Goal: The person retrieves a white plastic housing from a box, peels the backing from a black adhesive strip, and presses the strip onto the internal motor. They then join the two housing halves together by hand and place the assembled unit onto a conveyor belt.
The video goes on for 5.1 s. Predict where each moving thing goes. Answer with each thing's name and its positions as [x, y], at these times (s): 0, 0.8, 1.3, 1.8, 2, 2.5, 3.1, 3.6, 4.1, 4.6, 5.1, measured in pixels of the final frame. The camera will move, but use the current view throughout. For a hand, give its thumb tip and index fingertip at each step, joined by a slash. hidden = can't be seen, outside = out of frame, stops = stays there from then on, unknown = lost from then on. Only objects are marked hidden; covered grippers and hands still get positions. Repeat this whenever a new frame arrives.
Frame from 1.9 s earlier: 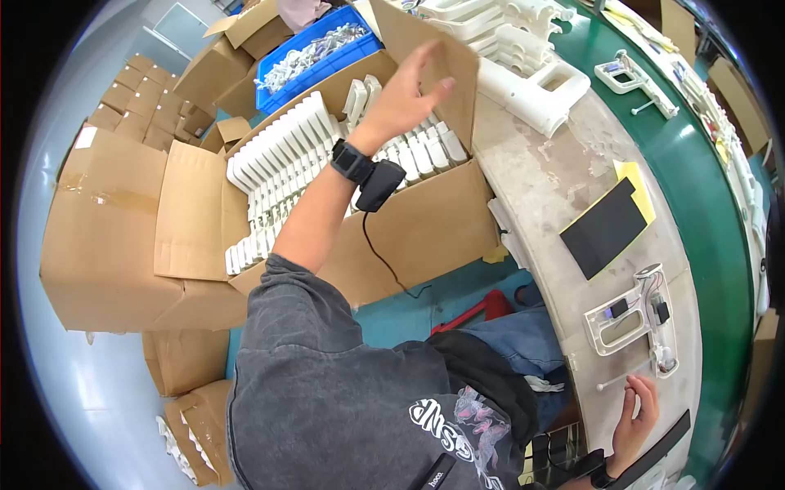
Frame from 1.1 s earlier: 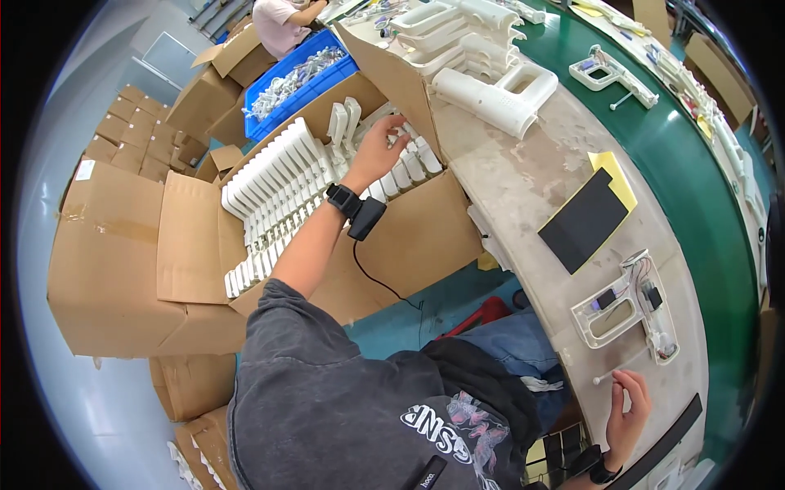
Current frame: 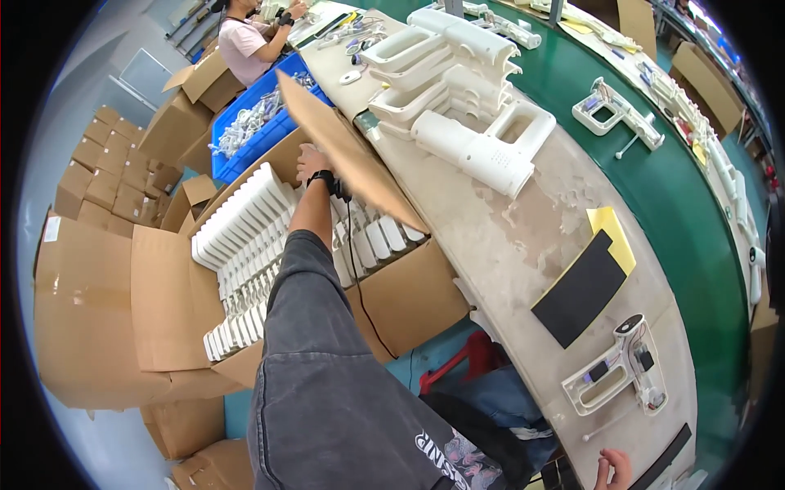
cardboard box flap: [343, 153] [349, 198] stops
white plastic housing cover: hidden [219, 144] [544, 221] [584, 180] [646, 262] [690, 369] [652, 375] [646, 372] [641, 368] [637, 399] [641, 488]
white plastic housing cover: hidden [230, 165] [525, 229] [554, 222] [566, 227] stops
white housing half with motor and wires: [626, 365] [626, 365] [626, 365] [626, 365] [626, 365] [626, 365] [626, 365] [628, 367] [629, 367] [623, 394] [632, 466]
left hand: [336, 158]/[305, 153] [155, 159]/[151, 145] [525, 159]/[525, 145] [576, 119]/[561, 109] [615, 199]/[609, 177] [630, 384]/[650, 303] [629, 336]/[655, 309] [622, 343]/[645, 315] [626, 352]/[651, 329] [604, 389]/[634, 355] [570, 450]/[632, 440]
right hand: [604, 459]/[606, 451] [621, 435]/[623, 424] [601, 474]/[606, 464] [594, 470]/[601, 459] [590, 445]/[632, 411] [665, 412]/[711, 393] [644, 407]/[681, 380] [636, 398]/[666, 377] [638, 398]/[666, 374] [638, 420]/[651, 391] outside/[645, 463]

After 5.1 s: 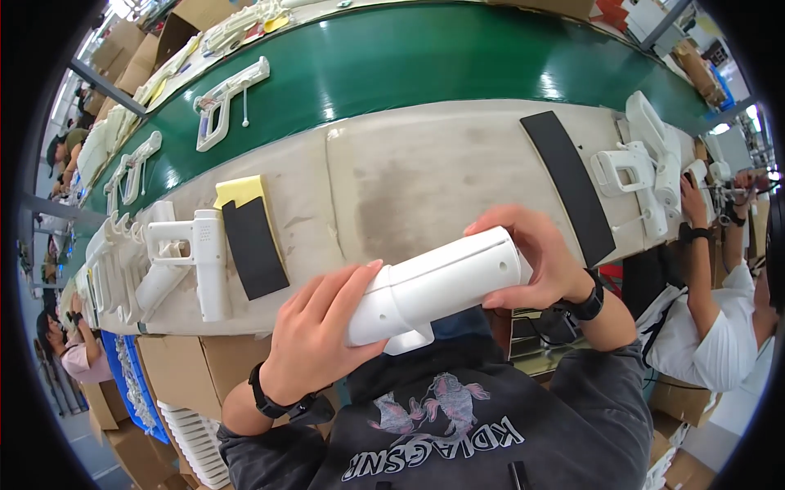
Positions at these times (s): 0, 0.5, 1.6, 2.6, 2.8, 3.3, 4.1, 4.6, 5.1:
white plastic housing cover: [423, 292] [520, 358] [660, 137] [564, 95] stops
white housing half with motor and wires: [421, 272] [473, 305] [657, 141] [565, 100] stops
white housing half with motor and wires: [224, 97] [224, 97] [224, 97] [224, 97] [224, 97] [263, 80] [348, 202] stops
black foam pad sheet with yellow backing: [253, 241] [253, 241] [253, 241] [253, 241] [253, 241] [253, 241] [253, 241] [238, 259] [343, 352]
left hand: [375, 330]/[377, 263] [474, 355]/[463, 293] [375, 249]/[387, 234] [287, 108]/[235, 97] [261, 113]/[210, 115] [257, 117]/[218, 114] [318, 257]/[261, 239] [254, 259]/[230, 239] [342, 378]/[347, 320]
right hand: [487, 307]/[469, 230] [487, 344]/[472, 284] [675, 185]/[658, 180] [537, 231]/[538, 214] [494, 239]/[493, 226] [496, 238]/[494, 234] [505, 231]/[504, 220] [454, 267]/[448, 258] [400, 345]/[366, 324]

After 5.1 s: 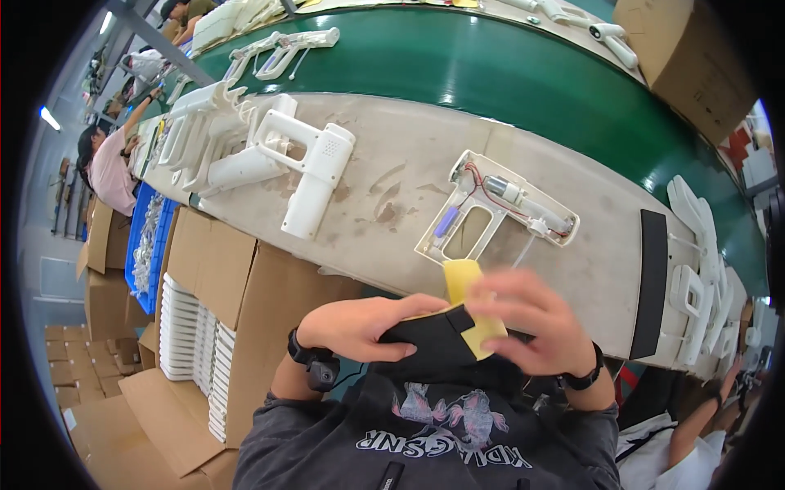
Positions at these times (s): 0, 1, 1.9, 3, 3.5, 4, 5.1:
black foam pad sheet with yellow backing: [442, 331] hidden [443, 320] [439, 258] [441, 265] [450, 280] [438, 329]
small black foam pad: [460, 318] hidden [452, 290] [427, 220] [426, 230] [438, 248] [506, 186]
right hand: [494, 348]/[486, 317] outside outside unknown

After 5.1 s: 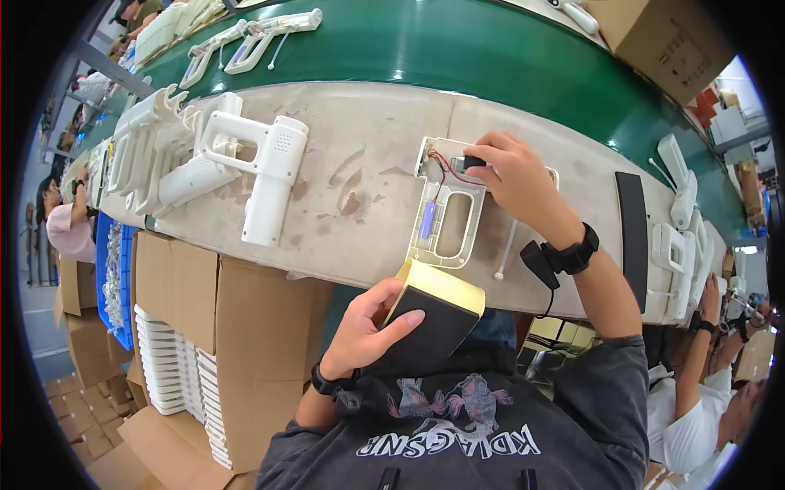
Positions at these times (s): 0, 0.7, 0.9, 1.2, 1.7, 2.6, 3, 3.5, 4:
black foam pad sheet with yellow backing: [424, 322] [366, 210] [365, 211] [365, 217] [409, 256] [404, 277] [359, 299] [347, 215] [369, 174]
small black foam pad: [475, 160] [535, 157] [492, 158] [473, 162] stops
small black foam pad: hidden hidden hidden hidden [438, 230] [428, 231] [434, 211] stops
left hand: [417, 318]/[421, 290] [363, 196]/[340, 165] [362, 197]/[334, 175] [362, 200]/[330, 185] [407, 269]/[401, 234] [392, 303]/[386, 290] [331, 293]/[325, 250] [316, 197]/[303, 156] [290, 198]/[251, 175]
right hand: [477, 167]/[470, 151] [533, 166]/[537, 138] [488, 168]/[489, 140] [469, 169]/[469, 143] [472, 229]/[473, 194] [443, 249]/[420, 237] [462, 212]/[426, 211] [483, 207]/[438, 198] [544, 242]/[529, 232]

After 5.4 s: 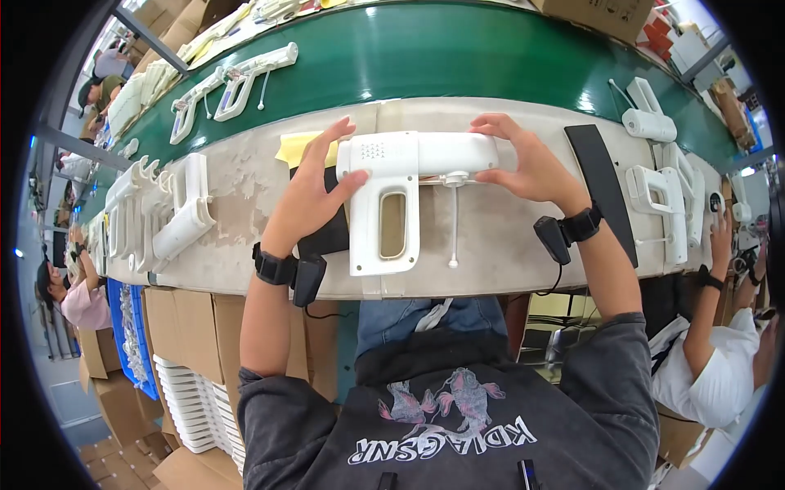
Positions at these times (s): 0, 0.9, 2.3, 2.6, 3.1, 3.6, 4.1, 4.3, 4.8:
white plastic housing cover: [395, 174] [402, 176] [403, 179] [419, 203] [440, 258] [567, 182] [696, 183] [697, 199] [683, 179]
white housing half with motor and wires: [411, 187] [405, 184] [406, 185] [420, 210] [443, 238] [562, 186] [692, 187] [694, 203] [681, 184]
left hand: [358, 171]/[344, 121] [371, 183]/[371, 141] [374, 187]/[378, 136] [382, 210]/[402, 157] [393, 290]/[377, 194] [366, 213]/[340, 166] [331, 217]/[309, 186] [341, 193]/[321, 162] [291, 93]/[249, 84]
right hand: [482, 178]/[475, 123] [487, 182]/[471, 134] [483, 165]/[479, 134] [495, 213]/[493, 175] [506, 292]/[508, 224] [619, 237]/[616, 208] [706, 222]/[696, 222] [710, 240]/[701, 243] [679, 265]/[683, 256]

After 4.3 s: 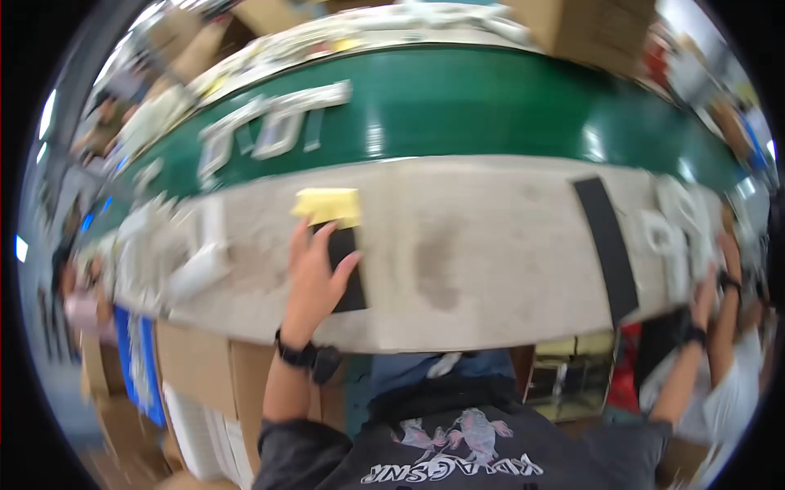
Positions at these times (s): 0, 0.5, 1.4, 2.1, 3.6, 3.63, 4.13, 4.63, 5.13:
white plastic housing cover: [694, 227] [680, 216] stops
white housing half with motor and wires: [692, 230] [678, 221] stops
white housing half with motor and wires: [294, 110] [294, 110] [404, 245] [399, 260] stops
black foam pad sheet with yellow backing: [336, 251] [332, 257] [332, 257] [325, 264] [364, 360] [363, 358] [364, 345] [395, 397] [297, 267]
small black foam pad: hidden hidden hidden [308, 232] [417, 233] [416, 234] [405, 242] stops
small black foam pad: hidden hidden hidden [292, 234] [337, 340] [335, 336] [369, 364] [374, 291] [375, 290]
left hand: [352, 253]/[331, 222] [298, 144]/[256, 132] [406, 300]/[360, 277] [325, 266]/[312, 248] [366, 375]/[359, 349] [364, 371]/[357, 345] [385, 384]/[380, 366] [378, 430]/[382, 398] [283, 276]/[253, 242]
right hand: [709, 262]/[701, 265] [678, 295]/[682, 285] [561, 294]/[561, 284] [469, 328]/[469, 317] [417, 247]/[422, 223] [416, 247]/[421, 223] [387, 374]/[359, 357] [401, 293]/[370, 288] [413, 286]/[374, 284]

